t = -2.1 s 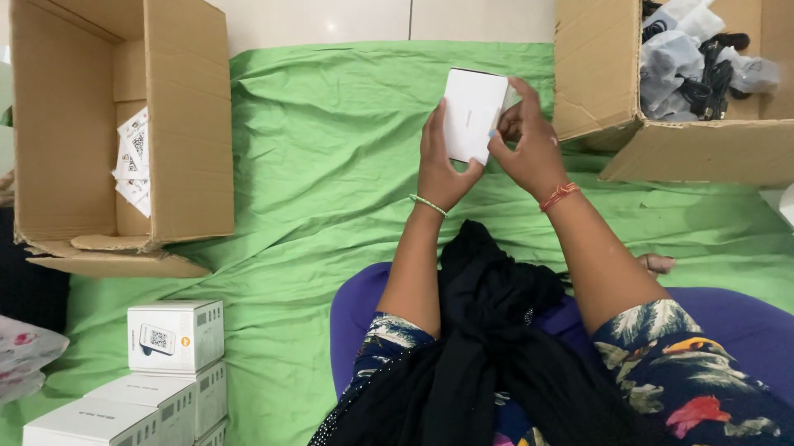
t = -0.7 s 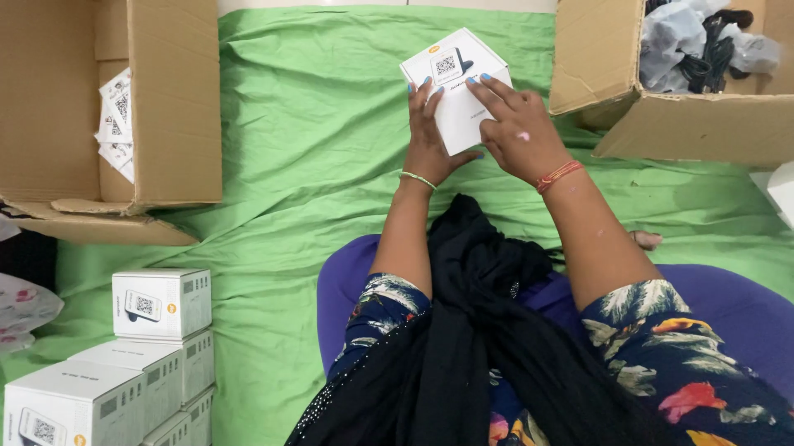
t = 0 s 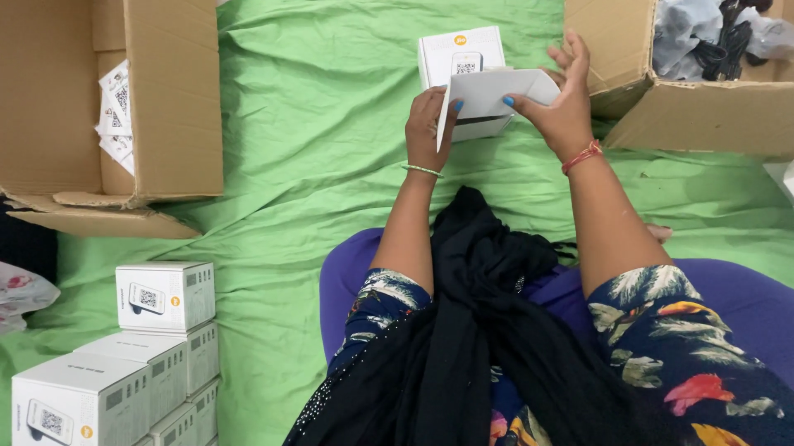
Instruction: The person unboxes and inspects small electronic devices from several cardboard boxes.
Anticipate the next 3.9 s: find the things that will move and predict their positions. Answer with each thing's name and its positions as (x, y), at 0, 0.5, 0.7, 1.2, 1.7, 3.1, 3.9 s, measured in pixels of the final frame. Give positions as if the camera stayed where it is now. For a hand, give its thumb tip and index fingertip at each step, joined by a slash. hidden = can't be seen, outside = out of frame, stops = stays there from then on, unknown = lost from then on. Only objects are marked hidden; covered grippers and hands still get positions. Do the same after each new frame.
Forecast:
left hand: (459, 103)/(454, 93) (454, 101)/(453, 100) (445, 95)/(443, 103) (441, 75)/(443, 98) (424, 43)/(432, 51) (437, 52)/(424, 44) (451, 104)/(427, 48)
right hand: (506, 102)/(573, 37) (487, 123)/(500, 103) (489, 128)/(503, 102) (487, 129)/(496, 111) (485, 127)/(496, 111) (460, 107)/(441, 89) (491, 91)/(465, 60)

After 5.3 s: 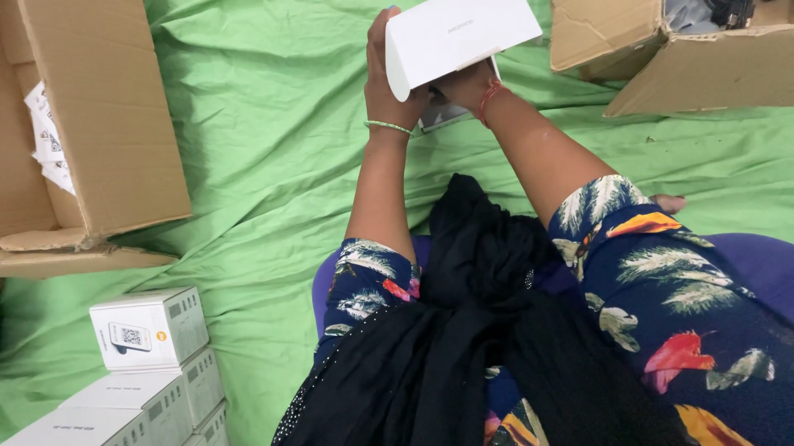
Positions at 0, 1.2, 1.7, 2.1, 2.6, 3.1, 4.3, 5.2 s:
white product box with QR device picture: (457, 56) (446, 44) (453, 47) (446, 47) (469, 60) (472, 67) (474, 57) (476, 79)
black cable with plastic-wrapped charger: hidden (526, 91) outside hidden hidden hidden hidden hidden
left hand: (429, 53)/(393, 9) (418, 47)/(391, 3) (438, 54)/(403, 12) (426, 51)/(396, 10) (448, 128)/(444, 87) (462, 116)/(421, 77) (438, 69)/(409, 36) (426, 66)/(402, 26)
right hand: (426, 77)/(423, 65) (534, 94)/(515, 85) outside unknown

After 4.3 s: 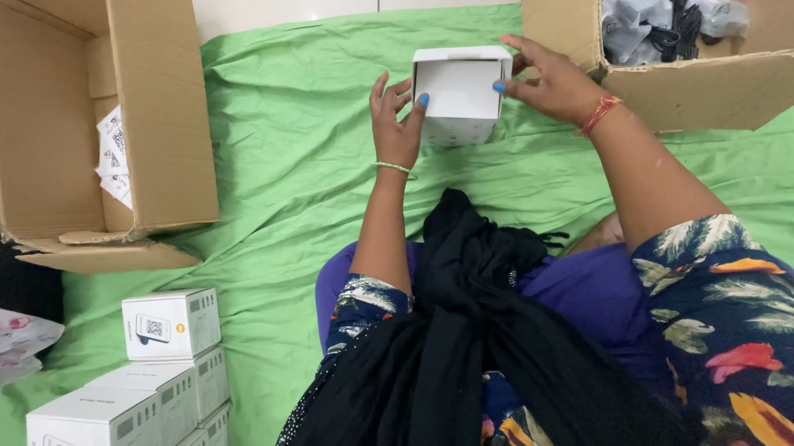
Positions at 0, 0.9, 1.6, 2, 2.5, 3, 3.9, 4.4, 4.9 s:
white product box with QR device picture: (460, 93) (462, 111) (457, 114) (456, 119) (462, 124) (460, 126) outside outside hidden
left hand: (429, 103)/(406, 76) (418, 100)/(398, 68) (414, 116)/(407, 82) (418, 134)/(415, 64) (437, 160)/(426, 80) (437, 160)/(426, 118) outside (786, 123)/(788, 91) (400, 95)/(381, 66)
right hand: (505, 88)/(501, 39) (500, 92)/(500, 65) (495, 119)/(493, 73) (495, 130)/(489, 78) (499, 152)/(488, 85) (487, 160)/(478, 104) outside outside (401, 87)/(384, 55)

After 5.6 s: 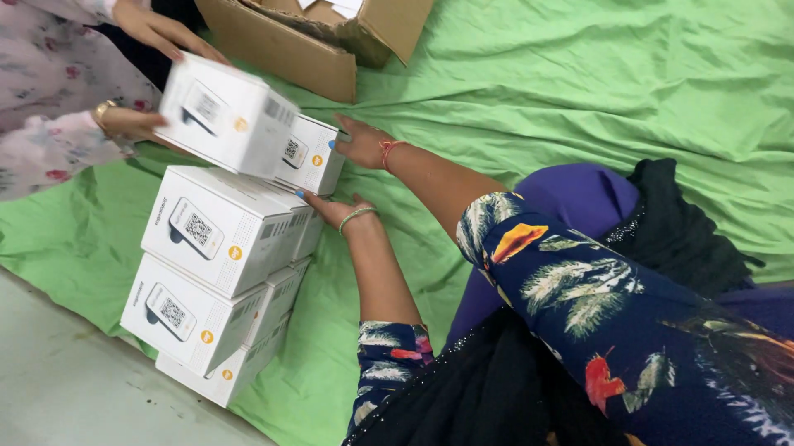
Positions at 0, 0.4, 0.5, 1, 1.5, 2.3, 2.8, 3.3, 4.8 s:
white product box with QR device picture: (227, 115) (268, 154) (266, 150) (255, 133) (262, 115) (300, 143) (621, 39) (777, 34) (728, 33)
left hand: (302, 195)/(308, 200) (317, 189)/(300, 203) (313, 178)/(283, 203) (269, 155)/(270, 190) (284, 148)/(291, 151) (299, 159)/(273, 169) (583, 56)/(560, 30) (733, 31)/(713, 7) (700, 79)/(743, 42)
right hand: (334, 147)/(335, 119) (286, 127)/(290, 99) (281, 142)/(293, 113) (303, 154)/(297, 113) (320, 149)/(333, 127) (327, 152)/(344, 119) (605, 124)/(607, 55) (747, 118)/outside (700, 112)/(699, 126)

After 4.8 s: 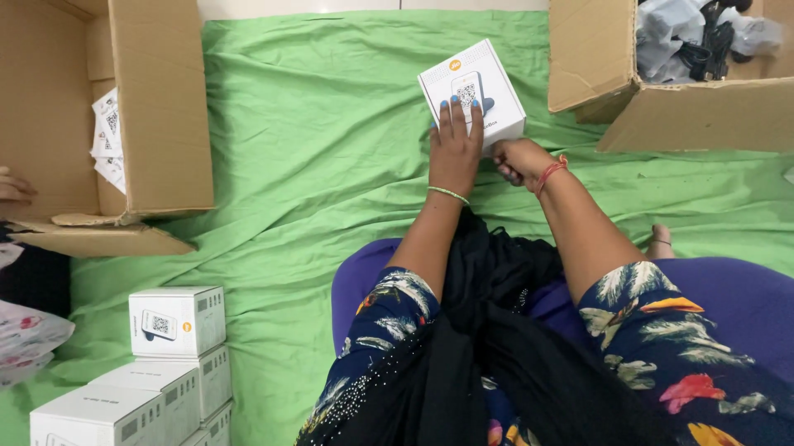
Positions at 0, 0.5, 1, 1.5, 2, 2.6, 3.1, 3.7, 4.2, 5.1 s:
white product box with QR device picture: (471, 97) (474, 94) (474, 92) (477, 90) (478, 91) (488, 85) (461, 92) (472, 95) (481, 95) (480, 90)
left hand: (469, 134)/(475, 103) (493, 156)/(485, 90) (474, 135)/(479, 108) (478, 131)/(479, 119) (425, 45)/(451, 44) (474, 127)/(463, 68) (413, 87)/(413, 67) (424, 76)/(426, 53) (435, 85)/(433, 50) (449, 91)/(435, 48)
right hand: (496, 150)/(501, 160) (514, 156)/(508, 164) (503, 157)/(498, 122) (497, 167)/(494, 134) (494, 139)/(495, 132) (479, 109)/(478, 82) (479, 124)/(458, 106) (460, 121)/(440, 97) (480, 135)/(456, 79) (477, 128)/(478, 125)

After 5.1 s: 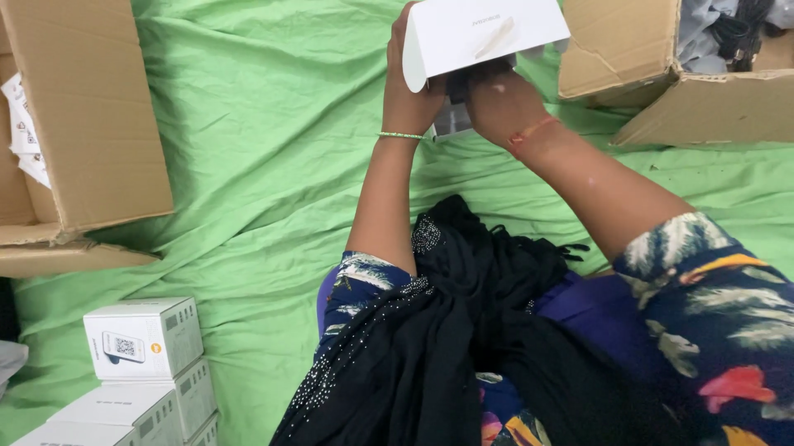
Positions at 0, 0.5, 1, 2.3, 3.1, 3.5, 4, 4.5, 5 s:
white product box with QR device picture: (476, 56) (477, 60) (474, 55) (472, 49) (469, 63) (463, 60) (462, 64) (467, 54) (467, 68)
left hand: (442, 58)/(425, 7) (446, 60)/(430, 15) (446, 61)/(428, 11) (448, 77)/(418, 22) (442, 102)/(411, 17) (410, 58)/(386, 1) (413, 68)/(391, 10) (419, 72)/(405, 23) (425, 70)/(405, 30)
right hand: (473, 100)/(474, 95) (451, 79)/(455, 61) (464, 87)/(462, 79) (509, 27)/outside (510, 75)/outside (504, 97)/(510, 88) (479, 91)/(466, 85) (522, 56)/(549, 14) (521, 58)/(521, 40)

